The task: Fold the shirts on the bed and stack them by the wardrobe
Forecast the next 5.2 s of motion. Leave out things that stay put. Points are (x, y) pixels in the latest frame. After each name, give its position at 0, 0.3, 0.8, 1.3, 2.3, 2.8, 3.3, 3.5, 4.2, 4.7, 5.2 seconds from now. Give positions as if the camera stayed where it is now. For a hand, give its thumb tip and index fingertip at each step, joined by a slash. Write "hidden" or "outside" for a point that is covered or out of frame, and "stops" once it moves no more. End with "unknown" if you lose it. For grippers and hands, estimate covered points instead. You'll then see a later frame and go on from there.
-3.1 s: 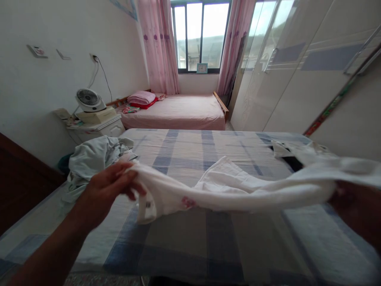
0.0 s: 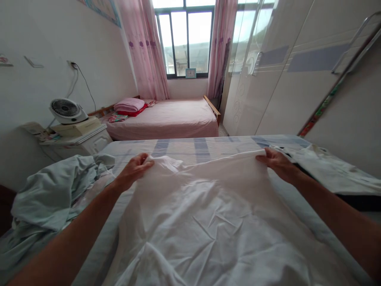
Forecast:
white T-shirt with colorful print: (211, 218) (214, 199) (210, 202) (210, 202) (210, 202) (207, 184) (207, 183) (208, 182) (207, 201) (207, 201) (213, 202)
left hand: (157, 161)/(153, 163) (142, 131)/(139, 126) (177, 153)/(178, 145) (169, 165)/(170, 162) (174, 153)/(175, 150) (183, 145)/(183, 144) (182, 139)/(182, 140) (185, 142)/(186, 140) (166, 198)/(169, 184) (113, 265)/(143, 242) (140, 266)/(157, 254)
right hand: (255, 156)/(254, 155) (264, 123)/(267, 122) (220, 148)/(220, 139) (246, 164)/(248, 156) (224, 149)/(226, 144) (226, 149)/(228, 144) unknown

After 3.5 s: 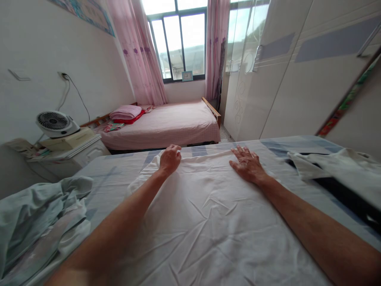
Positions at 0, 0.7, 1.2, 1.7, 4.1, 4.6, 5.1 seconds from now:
white T-shirt with colorful print: (211, 213) (210, 259) (210, 259) (221, 260) (212, 222) (214, 246) (208, 241)
left hand: (179, 155)/(182, 152) (151, 247)/(157, 219) outside outside (16, 253)/(60, 195) outside/(83, 272) outside/(144, 284)
right hand: (231, 161)/(230, 151) (237, 225)/(228, 200) outside/(355, 274) outside outside/(378, 180) outside/(363, 264) outside/(279, 252)

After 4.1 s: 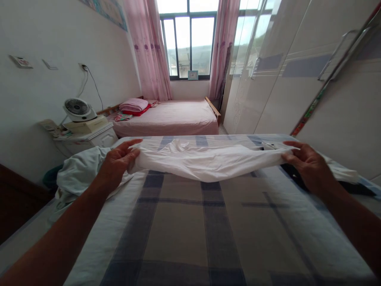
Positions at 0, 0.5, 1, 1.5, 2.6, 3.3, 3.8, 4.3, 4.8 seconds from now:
white T-shirt with colorful print: (208, 160) (208, 177) (205, 178) (205, 178) (202, 175) (200, 174) (198, 174) (201, 175) (206, 176)
left hand: (142, 150)/(142, 139) (136, 195)/(143, 182) (167, 206)/(172, 190) (168, 182)/(175, 181) (156, 177)/(159, 166) (148, 182)/(152, 185) (152, 176)/(160, 174) (171, 188)/(173, 177) (181, 198)/(176, 177)
right hand: (282, 154)/(282, 144) (284, 198)/(278, 187) (246, 201)/(241, 184) (224, 186)/(216, 178) (187, 178)/(187, 179) (192, 188)/(188, 192) (188, 184)/(182, 185) (190, 183)/(187, 186) (190, 182)/(190, 186)

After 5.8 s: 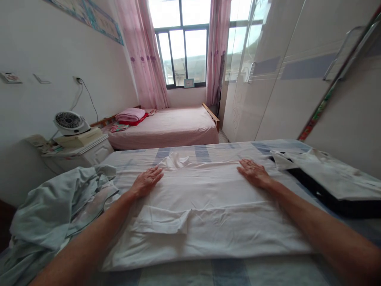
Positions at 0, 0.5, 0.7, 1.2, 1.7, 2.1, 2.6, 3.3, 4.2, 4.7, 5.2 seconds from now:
white T-shirt with colorful print: (208, 208) (207, 205) (208, 205) (213, 221) (210, 220) (211, 216) (212, 216) (209, 214) (211, 213) (212, 211) (215, 210)
left hand: (161, 175)/(163, 172) (171, 162)/(169, 163) (166, 159)/(166, 156) (148, 208)/(150, 212) (147, 183)/(142, 189) (144, 181)/(145, 180) (153, 195)/(158, 186) (146, 210)/(158, 199) (147, 214)/(151, 217) (149, 204)/(151, 191) (150, 205)/(157, 190)
right hand: (239, 168)/(238, 162) (245, 162)/(241, 161) (252, 160)/(247, 158) (276, 197)/(268, 195) (259, 176)/(260, 175) (261, 175)/(262, 173) (268, 175)/(264, 173) unknown

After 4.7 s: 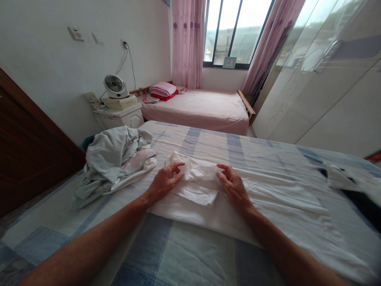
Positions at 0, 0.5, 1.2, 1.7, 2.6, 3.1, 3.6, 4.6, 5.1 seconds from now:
white T-shirt with colorful print: (238, 200) (241, 201) (241, 201) (239, 200) (241, 205) (241, 205) (244, 205) (250, 206) (285, 219)
left hand: (184, 174)/(185, 163) (186, 175)/(193, 164) (184, 171)/(182, 165) (173, 154)/(173, 156) (187, 184)/(189, 171) (166, 176)/(161, 177) (179, 177)/(170, 185) (211, 169)/(210, 164) (293, 199)/(286, 186)
right hand: (218, 171)/(217, 167) (213, 182)/(208, 164) (208, 192)/(207, 175) unknown

